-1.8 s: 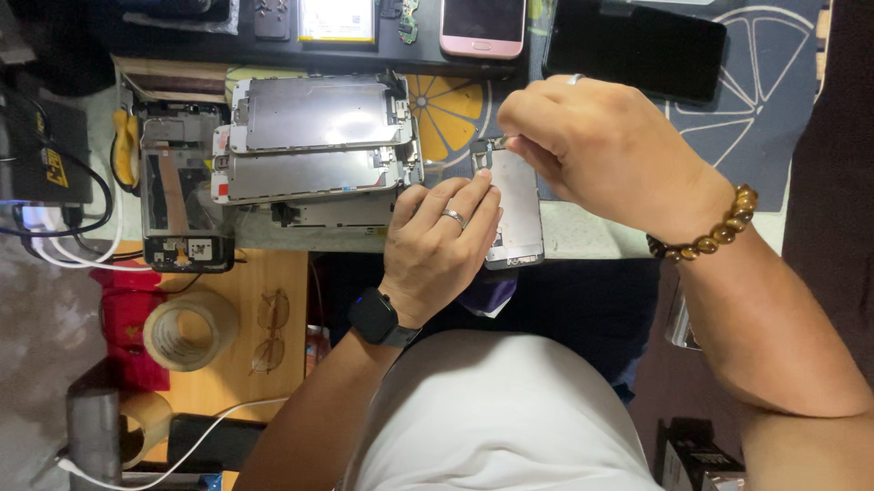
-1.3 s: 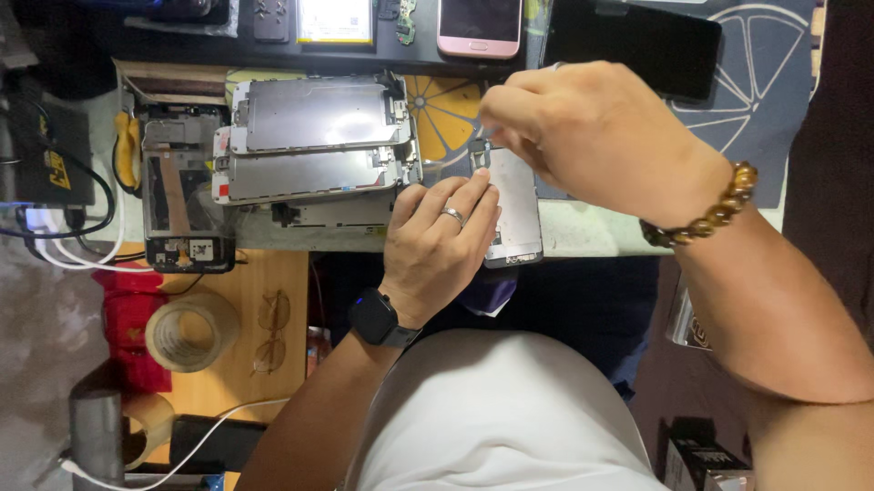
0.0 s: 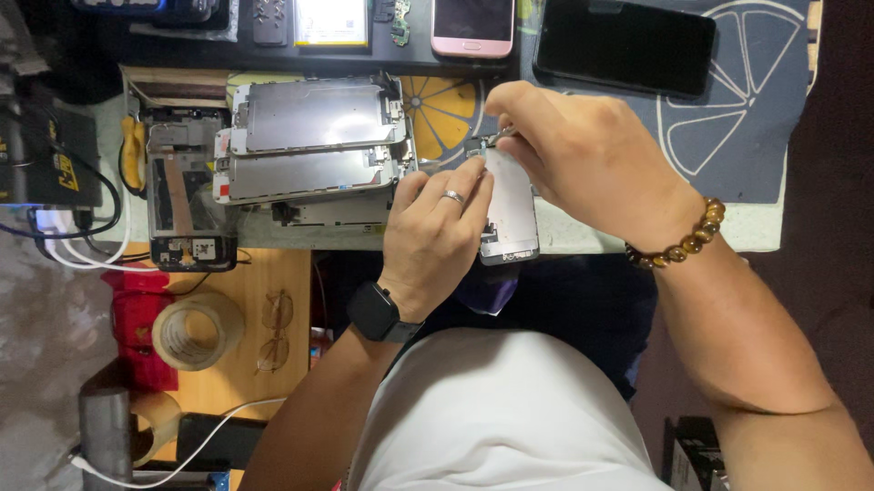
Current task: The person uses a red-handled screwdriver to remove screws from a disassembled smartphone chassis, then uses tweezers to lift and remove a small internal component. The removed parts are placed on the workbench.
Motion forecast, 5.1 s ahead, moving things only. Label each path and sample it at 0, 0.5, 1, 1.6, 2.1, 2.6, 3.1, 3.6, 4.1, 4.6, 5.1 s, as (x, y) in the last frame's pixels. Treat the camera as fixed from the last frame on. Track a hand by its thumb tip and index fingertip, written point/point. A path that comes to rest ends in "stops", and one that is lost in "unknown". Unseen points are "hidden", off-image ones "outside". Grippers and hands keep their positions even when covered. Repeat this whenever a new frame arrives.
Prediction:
phone screen assembly with black frame and metal backplate: (505, 200) (505, 200) (505, 200) (505, 200) (505, 200) (505, 200) (505, 200) (505, 200) (505, 200) (508, 199) (524, 199)
silver precision screwdriver with red cap: (511, 131) (573, 141) (570, 158) (592, 153) (588, 154) (571, 144) (565, 143) (532, 128) (525, 110) (524, 112) (526, 123)
left hand: (475, 202)/(485, 172) (472, 190)/(481, 172) (474, 165)/(473, 179) (448, 118)/(446, 132) (467, 140)/(468, 135) (510, 218)/(505, 184) (514, 219)/(503, 183) (512, 220)/(504, 182) (528, 256)/(502, 183) (496, 267)/(508, 189) (532, 270)/(523, 199)
right hand: (503, 144)/(502, 110) (552, 144)/(586, 122) (559, 158)/(592, 138) (580, 155)/(619, 146) (568, 157)/(608, 144) (547, 148)/(579, 126) (544, 149)/(569, 125) (516, 142)/(534, 121) (518, 132)/(517, 101) (523, 129)/(525, 97) (517, 136)/(512, 99)

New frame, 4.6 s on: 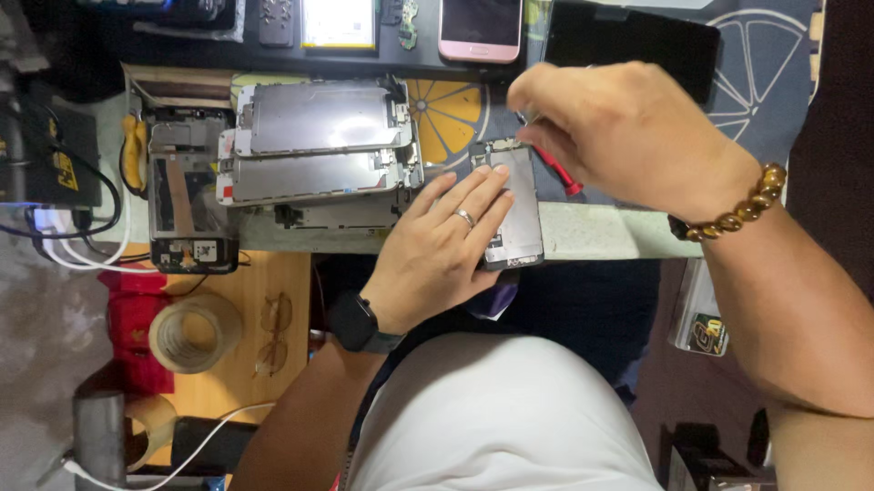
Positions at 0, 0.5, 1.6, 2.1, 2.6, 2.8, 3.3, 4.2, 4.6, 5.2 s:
silver precision screwdriver with red cap: (527, 119) (529, 130) (596, 146) (582, 144) (578, 150) (577, 151) (568, 168) (531, 158) (538, 149) (556, 166)
left hand: (496, 273)/(509, 195) (532, 276)/(524, 205) (512, 218)/(507, 186) (480, 180)/(487, 151) (492, 178)/(486, 153) (493, 177)/(487, 155) (498, 200)/(486, 172) (498, 204)/(487, 173) (498, 206)/(484, 173) (476, 186)/(489, 169)
right hand: (525, 136)/(528, 104) (520, 143)/(515, 107) (584, 147)/(622, 127) (564, 145)/(601, 131) (558, 149)/(594, 136) (558, 151)/(593, 141) (564, 169)/(579, 168) (544, 158)/(549, 149) (547, 158)/(550, 147) (559, 169)/(566, 156)

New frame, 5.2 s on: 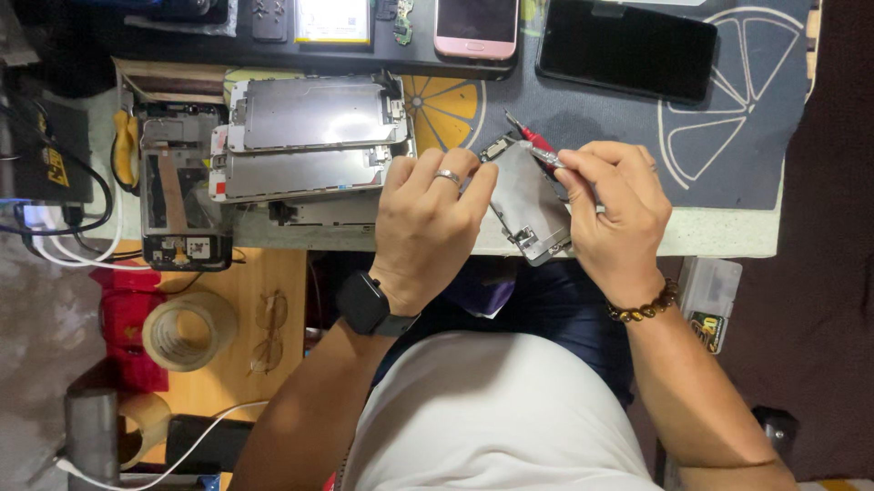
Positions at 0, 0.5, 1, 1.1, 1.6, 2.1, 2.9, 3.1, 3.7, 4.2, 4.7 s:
silver precision screwdriver with red cap: (557, 165) (537, 194) (591, 179) (598, 180) (595, 173) (584, 191) (617, 236) (594, 245) (585, 240) (515, 162) (501, 161)
left hand: (477, 185)/(490, 167) (487, 194)/(501, 179) (439, 115)/(442, 124) (446, 115)/(447, 125) (467, 170)/(475, 159) (496, 237)/(496, 216) (510, 246)/(510, 229) (510, 244)/(510, 227) (482, 231)/(480, 211) (485, 229)/(483, 207) (486, 225)/(482, 204)
right hand: (561, 168)/(568, 154) (539, 199)/(543, 182) (589, 177)/(597, 168) (596, 181)/(605, 167) (599, 183)/(601, 168) (564, 184)/(577, 175) (589, 240)/(598, 218) (551, 271)/(584, 222) (535, 259)/(572, 209) (491, 168)/(502, 151) (481, 169)/(495, 151)

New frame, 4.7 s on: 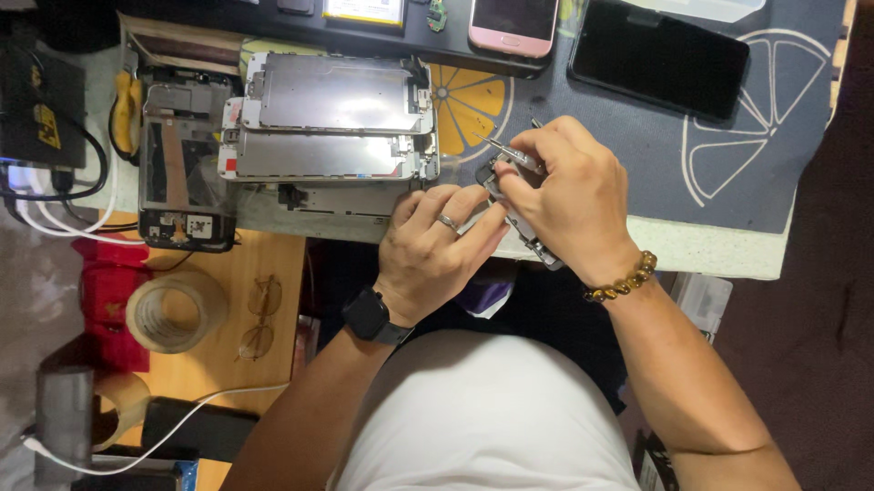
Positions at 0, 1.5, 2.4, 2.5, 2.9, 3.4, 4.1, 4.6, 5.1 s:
phone screen assembly with black frame and metal backplate: (526, 209) (540, 205) stops
silver precision screwdriver with red cap: (522, 160) (581, 162) (576, 145) (574, 145) (567, 143) (563, 138) (558, 131) (555, 136) (552, 142)
left hand: (501, 224)/(501, 203) (507, 180)/(502, 154) (491, 172)/(495, 163) (491, 173)/(496, 161) (489, 172)/(495, 158) (488, 172)/(496, 160) (489, 173)/(495, 159) (500, 168)/(497, 162) (499, 161)/(493, 157)
right hand: (500, 165)/(516, 148) (576, 176)/(584, 151) (561, 151)/(570, 131) (559, 151)/(568, 131) (557, 152)/(567, 133) (557, 156)/(558, 145) (537, 151)/(546, 118) (537, 148)/(552, 120) (541, 157)/(545, 117)

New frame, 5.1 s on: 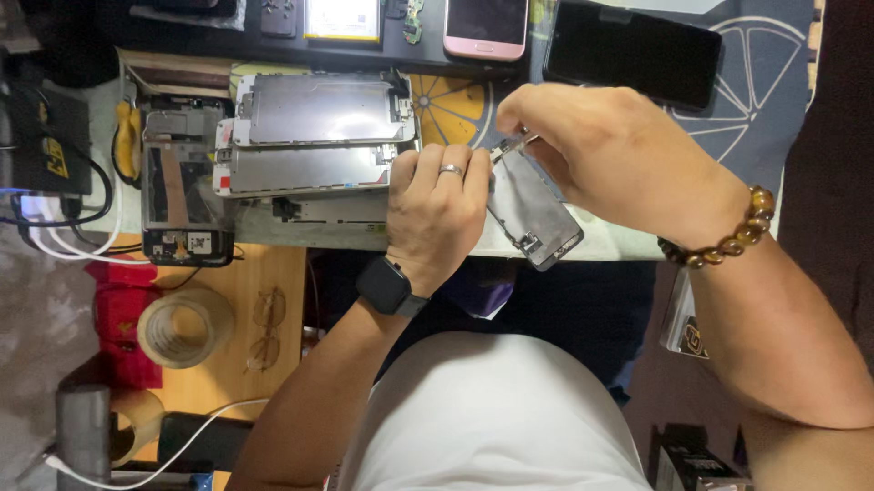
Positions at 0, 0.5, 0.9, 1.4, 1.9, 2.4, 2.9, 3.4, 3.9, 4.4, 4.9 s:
silver precision screwdriver with red cap: (526, 140) (541, 141) (603, 144) (584, 169) (587, 169) (588, 169) (587, 169) (582, 166) (599, 161) (630, 157) (573, 148)
left hand: (481, 164)/(475, 160) (488, 168)/(476, 173) (491, 167)/(482, 165) (493, 169)/(484, 163) (489, 174)/(483, 169) (490, 159)/(480, 163) (491, 139)/(471, 147) (494, 159)/(491, 149) (462, 106)/(460, 116) (457, 104)/(458, 116) (492, 219)/(487, 195)
right hand: (518, 156)/(516, 118) (522, 157)/(535, 116) (576, 143)/(609, 134) (568, 167)/(602, 162) (572, 167)/(605, 164) (573, 170)/(608, 167) (571, 170)/(608, 167) (563, 168)/(601, 164) (581, 162)/(618, 165) (621, 161)/(636, 161) (563, 181)/(569, 175)

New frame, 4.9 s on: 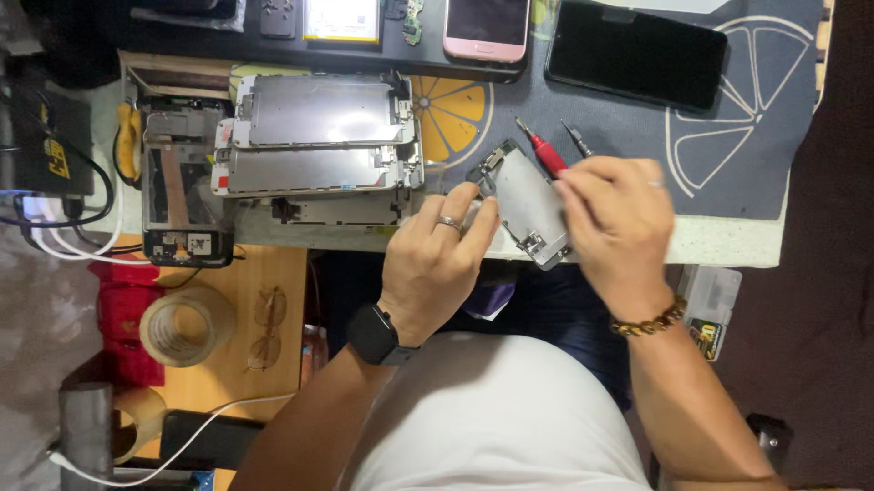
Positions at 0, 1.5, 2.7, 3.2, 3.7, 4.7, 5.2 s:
small silver metal bracket: (493, 160) (498, 162) (514, 159) (537, 143) (562, 125) stops
left hand: (490, 221)/(486, 196) (496, 172)/(487, 168) (496, 172)/(487, 171) (500, 174)/(489, 173) (488, 182)/(490, 167) (497, 197)/(489, 168) (471, 183)/(479, 156)
right hand: (563, 182)/(569, 176) (504, 188)/(511, 176) (528, 149)/(527, 142) (573, 123)/(578, 114) (517, 179)/(514, 152) (509, 212)/(515, 196) (510, 219)/(519, 202)

